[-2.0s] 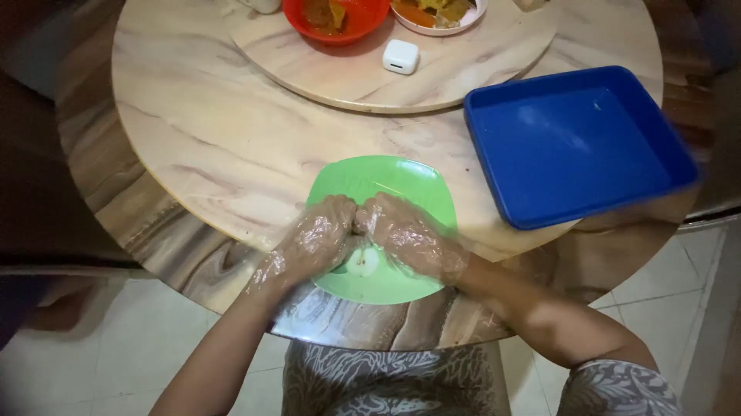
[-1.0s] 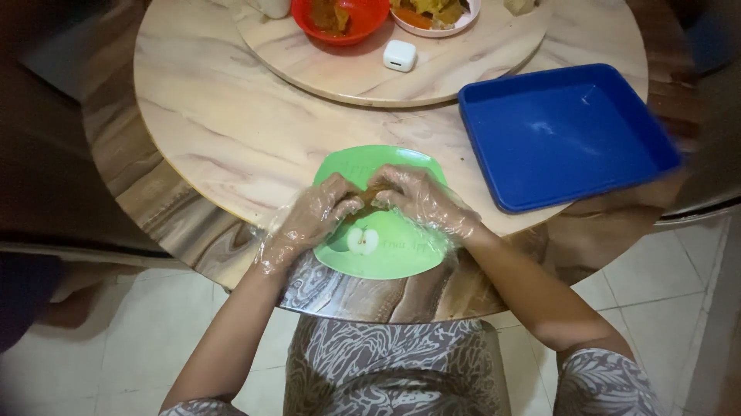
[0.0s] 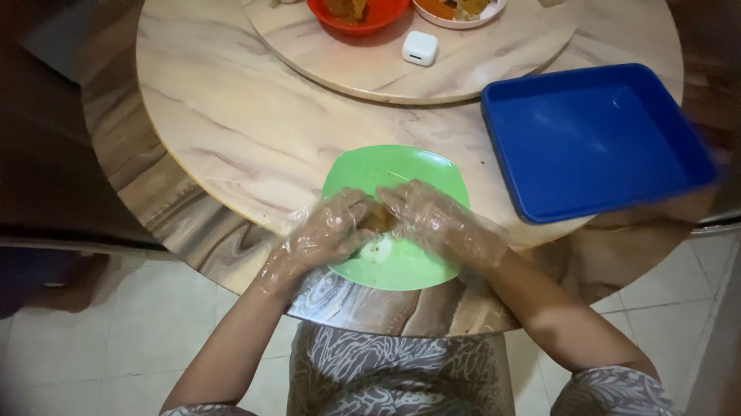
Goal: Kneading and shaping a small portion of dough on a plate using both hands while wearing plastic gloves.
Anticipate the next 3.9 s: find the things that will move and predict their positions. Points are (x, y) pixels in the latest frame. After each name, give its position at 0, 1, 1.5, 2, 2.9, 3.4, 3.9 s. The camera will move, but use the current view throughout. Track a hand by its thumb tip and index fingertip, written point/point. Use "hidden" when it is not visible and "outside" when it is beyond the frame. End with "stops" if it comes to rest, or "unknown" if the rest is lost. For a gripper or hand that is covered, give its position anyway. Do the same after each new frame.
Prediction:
small brown piece of dough: (376, 217) (368, 221) (380, 217) (373, 212) (367, 204) (370, 208) (378, 206)
left hand: (378, 236)/(380, 211) (378, 227)/(370, 214) (383, 217)/(372, 211) (368, 228)/(365, 200) (343, 183)/(326, 195) (359, 218)/(355, 213) (376, 219)/(371, 202)
right hand: (391, 222)/(378, 199) (366, 234)/(352, 200) (384, 226)/(365, 198) (381, 218)/(367, 202) (395, 191)/(403, 194) (383, 193)/(393, 201) (392, 199)/(377, 189)

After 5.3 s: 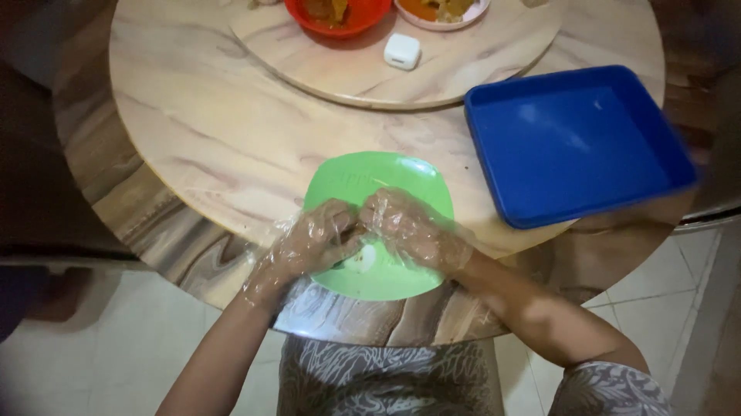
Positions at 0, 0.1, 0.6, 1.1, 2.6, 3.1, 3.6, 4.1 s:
small brown piece of dough: (358, 229) (356, 228) (365, 223) (383, 232) (360, 226) (359, 225) (362, 235) (372, 232)
left hand: (363, 240)/(360, 222) (363, 238)/(359, 223) (364, 234)/(357, 222) (366, 242)/(366, 218) (364, 240)/(344, 235) (364, 239)/(359, 229) (367, 229)/(368, 229) (362, 238)/(364, 213)
right hand: (364, 214)/(375, 228) (358, 212)/(370, 232) (376, 224)/(369, 215) (485, 144)/(479, 176) (362, 239)/(354, 215) (361, 234)/(358, 202) (364, 234)/(358, 198) (366, 243)/(365, 216)

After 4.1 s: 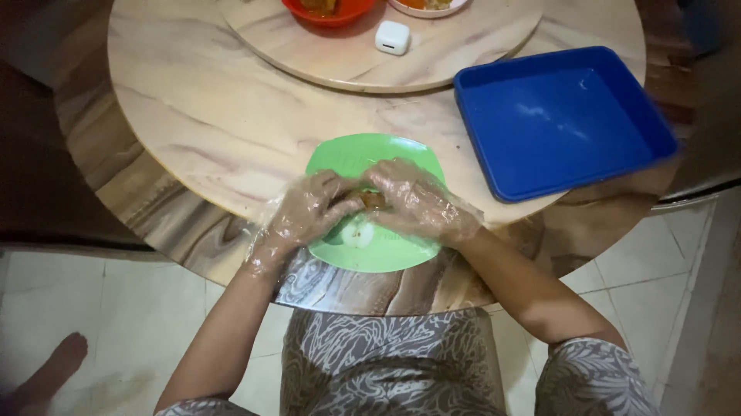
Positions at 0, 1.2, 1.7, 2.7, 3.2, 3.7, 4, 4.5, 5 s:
small brown piece of dough: (368, 200) (361, 197) (363, 201) (357, 202) (361, 203) (368, 202) (353, 205) (352, 207) (361, 203)
left hand: (359, 205)/(359, 184) (362, 224)/(357, 201) (356, 215)/(352, 206) (361, 228)/(361, 193) (361, 222)/(360, 196) (362, 207)/(358, 195) (358, 212)/(351, 196) (358, 217)/(356, 207) (361, 212)/(359, 207)
right hand: (362, 210)/(361, 184) (355, 203)/(344, 181) (367, 196)/(363, 180) (361, 210)/(351, 205) (391, 192)/(373, 180) (383, 207)/(365, 162) (371, 210)/(353, 154) (369, 224)/(367, 208) (370, 204)/(367, 205)

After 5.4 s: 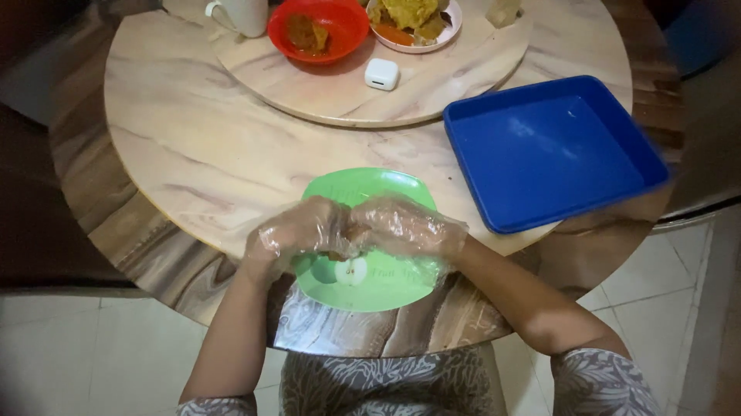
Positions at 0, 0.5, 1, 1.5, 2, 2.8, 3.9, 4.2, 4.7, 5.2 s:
small brown piece of dough: (346, 244) (346, 237) (347, 233) (365, 234) (351, 235) (349, 246) (348, 239) (352, 231) (350, 228) (351, 246)
left hand: (352, 251)/(347, 247) (355, 257)/(347, 243) (350, 247)/(350, 242) (347, 237)/(348, 232) (342, 238)/(352, 230) (338, 247)/(341, 236) (348, 256)/(348, 238) (353, 256)/(352, 232) (348, 247)/(356, 232) (348, 231)/(345, 236)
right hand: (364, 237)/(354, 229) (354, 250)/(348, 245) (360, 242)/(359, 244) (454, 222)/(437, 209) (366, 244)/(355, 226) (366, 234)/(357, 227) (359, 247)/(357, 232) (361, 235)/(359, 227) (360, 227)/(358, 228) (362, 217)/(356, 216)

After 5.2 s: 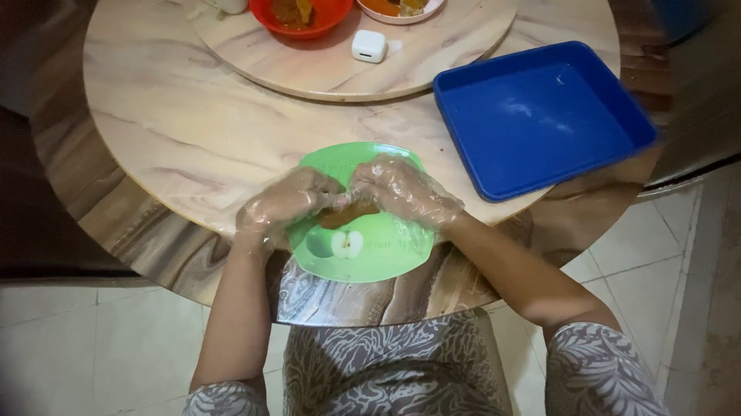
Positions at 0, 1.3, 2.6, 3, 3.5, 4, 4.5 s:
small brown piece of dough: (345, 214) (343, 197) stops
left hand: (342, 199)/(339, 205) (347, 213)/(347, 204) (339, 217)/(338, 211) stops
right hand: (355, 183)/(349, 182) (370, 194)/(367, 203) (344, 196)/(353, 211) stops

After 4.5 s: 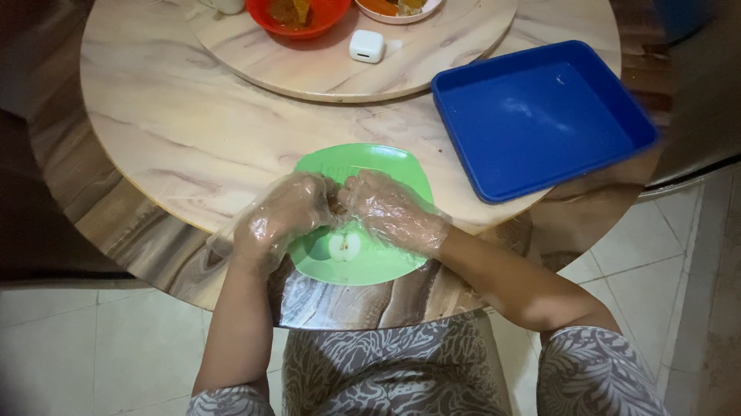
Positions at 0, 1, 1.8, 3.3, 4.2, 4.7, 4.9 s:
left hand: (333, 224)/(338, 208) (339, 219)/(341, 207) (355, 224)/(343, 196) (344, 221)/(341, 214) (340, 224)/(345, 206) (346, 219)/(339, 207) (353, 225)/(345, 219)
right hand: (345, 199)/(347, 212) (349, 212)/(351, 210) (349, 235)/(327, 180) (349, 218)/(343, 208) (347, 206)/(335, 200) (347, 220)/(328, 203) (343, 218)/(329, 208)

